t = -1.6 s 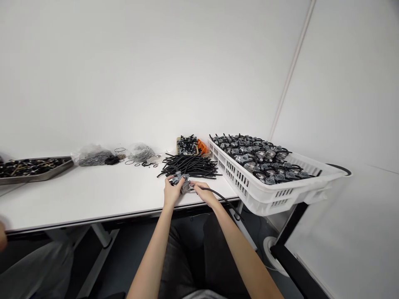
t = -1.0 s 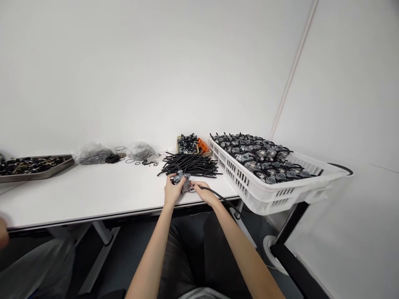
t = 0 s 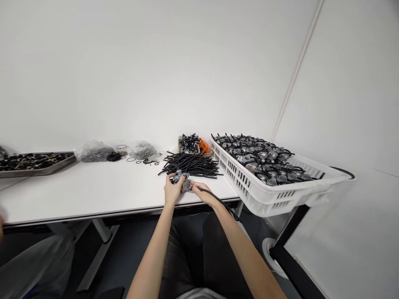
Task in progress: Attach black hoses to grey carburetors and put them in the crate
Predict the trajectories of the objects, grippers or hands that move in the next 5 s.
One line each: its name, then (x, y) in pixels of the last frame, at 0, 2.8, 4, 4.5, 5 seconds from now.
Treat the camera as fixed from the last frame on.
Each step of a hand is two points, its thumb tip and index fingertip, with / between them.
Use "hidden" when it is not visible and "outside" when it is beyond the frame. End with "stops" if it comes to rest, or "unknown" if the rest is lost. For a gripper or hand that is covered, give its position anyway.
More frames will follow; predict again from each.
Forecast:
black rubber hose: (216, 197) (212, 188) (185, 170) stops
left hand: (184, 175)/(176, 175) (179, 175)/(177, 176) (179, 176)/(183, 178) stops
right hand: (191, 186)/(186, 185) (192, 187)/(197, 186) (189, 190)/(195, 180) (189, 195)/(192, 182) (190, 195)/(187, 178)

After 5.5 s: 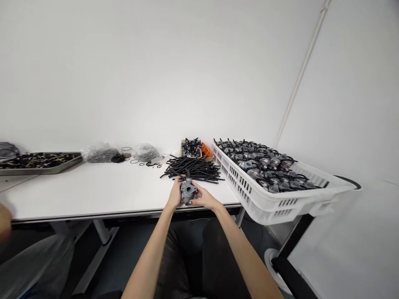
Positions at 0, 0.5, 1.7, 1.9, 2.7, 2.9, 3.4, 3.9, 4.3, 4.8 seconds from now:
grey carburetor: (188, 190) (189, 190) (196, 186) (195, 189) (183, 181) (183, 181) (185, 182) stops
black rubber hose: (188, 174) (189, 175) (190, 193) (189, 196) (192, 190) stops
left hand: (182, 182)/(186, 178) (183, 182)/(186, 177) (191, 184)/(191, 175) (190, 188)/(193, 178) (186, 181)/(179, 174) (186, 181)/(177, 173) (189, 184)/(181, 174) stops
right hand: (189, 203)/(188, 181) (190, 202)/(190, 181) (196, 197)/(197, 179) (195, 200)/(194, 178) (200, 183)/(200, 183) (193, 189)/(195, 189) (194, 193)/(192, 190) stops

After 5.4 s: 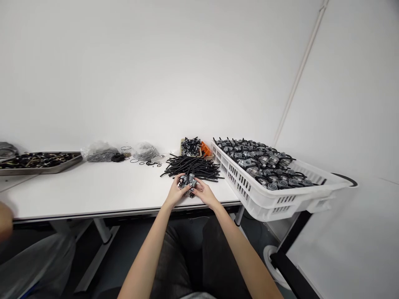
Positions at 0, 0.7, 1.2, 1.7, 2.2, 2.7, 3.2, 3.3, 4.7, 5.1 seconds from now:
grey carburetor: (188, 183) (187, 186) (186, 190) (184, 189) (186, 192) (186, 194) (185, 194) (185, 194) (188, 183) (199, 179)
black rubber hose: (191, 191) (190, 190) (185, 196) (180, 197) (182, 199) (181, 200) (180, 199) (180, 199) (190, 185) (200, 180)
left hand: (190, 185)/(186, 174) (182, 177)/(185, 175) (179, 175)/(188, 178) (178, 175)/(190, 182) (180, 176)/(192, 183) (181, 177)/(193, 182) (182, 177)/(193, 182) (182, 177)/(193, 182) (178, 174)/(182, 171) (179, 174)/(184, 171)
right hand: (191, 189)/(192, 177) (194, 185)/(192, 178) (194, 174)/(192, 171) (189, 173)/(188, 169) (198, 175)/(194, 169) (194, 172)/(193, 177) (200, 171)/(193, 173) (202, 171)/(194, 173) (188, 189)/(193, 178) (199, 184)/(207, 174)

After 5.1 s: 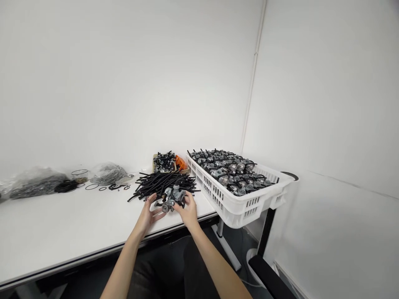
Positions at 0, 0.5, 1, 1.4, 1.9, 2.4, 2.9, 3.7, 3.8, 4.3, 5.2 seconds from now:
grey carburetor: (173, 198) (263, 150) (237, 169) (233, 170) (234, 170) (234, 171) (233, 171) (232, 172) (232, 172) (235, 172) (236, 173)
black rubber hose: (175, 199) (264, 149) hidden hidden hidden hidden hidden hidden hidden hidden hidden
left hand: (150, 196)/(157, 192) (156, 198)/(160, 196) (157, 201)/(160, 197) stops
right hand: (173, 204)/(182, 191) (257, 157)/(277, 146) (235, 173)/(235, 165) (229, 174)/(228, 166) (232, 175)/(231, 165) (233, 177)/(231, 165) (235, 177)/(228, 166) (231, 176)/(225, 166) (232, 176)/(225, 166) (236, 177)/(230, 167) (234, 177)/(231, 165)

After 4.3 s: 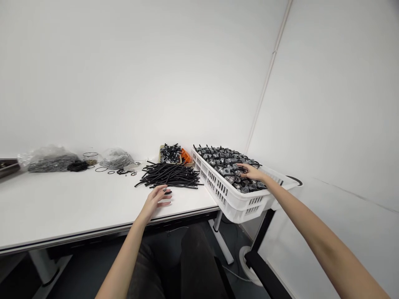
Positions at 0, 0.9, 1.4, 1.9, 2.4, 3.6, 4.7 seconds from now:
right hand: (241, 175)/(236, 164) (240, 174)/(237, 163) (234, 183)/(226, 168) (231, 173)/(226, 167) (230, 176)/(226, 167) (231, 179)/(219, 169) (232, 183)/(220, 168)

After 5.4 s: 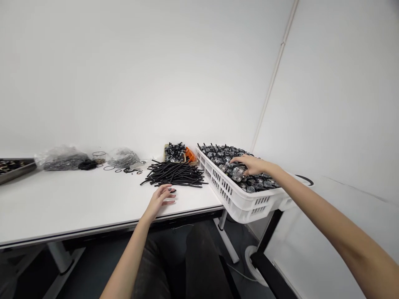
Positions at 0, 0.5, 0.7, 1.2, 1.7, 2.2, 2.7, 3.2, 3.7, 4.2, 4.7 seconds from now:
grey carburetor: hidden hidden hidden hidden hidden (250, 167) (246, 168) (243, 168) (256, 169) (262, 170) (262, 171)
right hand: (244, 174)/(230, 163) (240, 180)/(227, 168) (237, 178)/(224, 167) (237, 175)/(226, 164) (240, 178)/(230, 166) (247, 171)/(242, 159) (243, 172)/(239, 161) (243, 173)/(240, 164) (256, 173)/(253, 165) (262, 174)/(257, 163) (271, 172)/(260, 170)

